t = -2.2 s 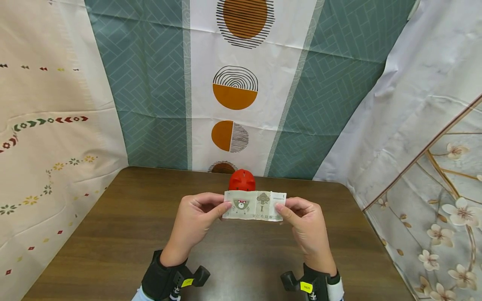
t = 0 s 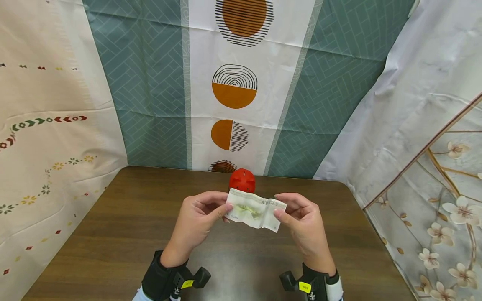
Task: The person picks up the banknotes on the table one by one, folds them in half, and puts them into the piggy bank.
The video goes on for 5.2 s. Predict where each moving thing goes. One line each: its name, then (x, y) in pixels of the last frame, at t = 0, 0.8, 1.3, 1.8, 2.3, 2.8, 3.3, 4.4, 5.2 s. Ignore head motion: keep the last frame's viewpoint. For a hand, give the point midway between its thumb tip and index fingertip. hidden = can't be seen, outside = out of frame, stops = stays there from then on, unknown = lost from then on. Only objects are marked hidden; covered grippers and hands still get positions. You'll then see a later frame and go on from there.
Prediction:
white and green paper banknote: (255, 210) (260, 209) (259, 203) (252, 205) (252, 208) (250, 219) (250, 227) (249, 223) (248, 220)
left hand: (230, 204) (233, 203) (244, 212) (240, 210) (242, 210) (241, 212) (246, 216) (244, 214) (240, 208)
right hand: (272, 207) (270, 205) (268, 203) (260, 209) (260, 212) (257, 212) (252, 217) (252, 215) (261, 212)

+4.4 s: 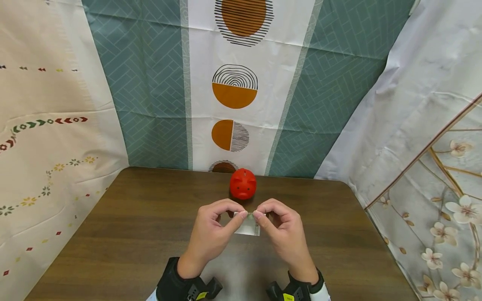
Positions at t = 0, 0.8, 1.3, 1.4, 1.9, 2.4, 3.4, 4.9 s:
white and green paper banknote: (249, 224) (249, 221) (248, 223) (249, 223) (250, 227) (252, 229) (251, 229) (250, 208)

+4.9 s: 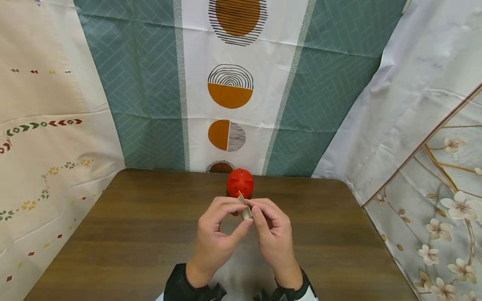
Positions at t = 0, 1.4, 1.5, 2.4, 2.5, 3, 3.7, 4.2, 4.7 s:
white and green paper banknote: (246, 208) (245, 223) (245, 223) (245, 223) (246, 223) (247, 225) (245, 228) (243, 223) (246, 209)
left hand: (247, 215) (237, 213) (237, 213) (233, 211) (234, 212) (238, 216) (241, 218) (237, 213) (237, 208)
right hand: (246, 208) (251, 214) (251, 213) (256, 211) (256, 211) (252, 214) (246, 218) (249, 213) (254, 209)

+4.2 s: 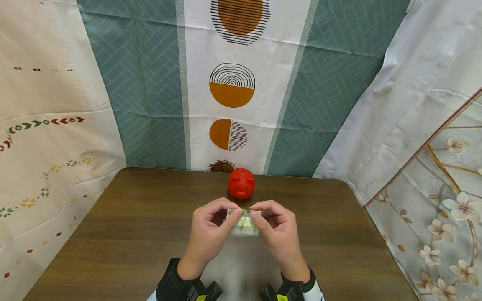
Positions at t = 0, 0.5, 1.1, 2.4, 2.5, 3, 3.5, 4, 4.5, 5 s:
white and green paper banknote: (244, 222) (247, 208) (246, 210) (247, 219) (247, 218) (247, 218) (247, 216) (246, 215) (247, 219) (247, 223)

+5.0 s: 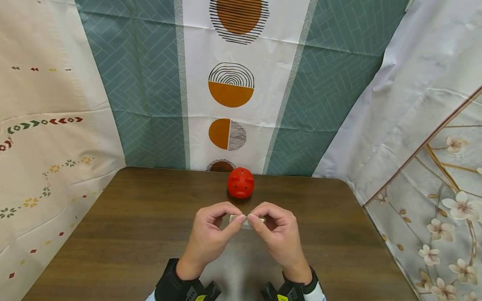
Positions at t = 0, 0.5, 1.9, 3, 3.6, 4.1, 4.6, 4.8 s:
left hand: (242, 219) (242, 220) (231, 210) (237, 210) (240, 217) (237, 212) (231, 209) (233, 209)
right hand: (247, 220) (245, 221) (254, 214) (247, 211) (246, 217) (253, 212) stops

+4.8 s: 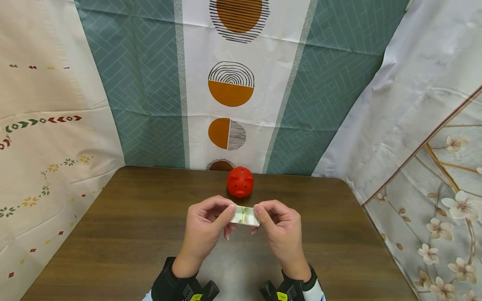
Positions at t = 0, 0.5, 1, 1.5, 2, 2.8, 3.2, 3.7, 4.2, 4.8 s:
left hand: (233, 209) (240, 215) (241, 217) (241, 216) (238, 213) (236, 208) (236, 212) (237, 218) (241, 219) (245, 222)
right hand: (253, 211) (249, 216) (246, 218) (247, 217) (254, 214) (256, 213) (260, 212) (260, 217) (251, 220) (247, 222)

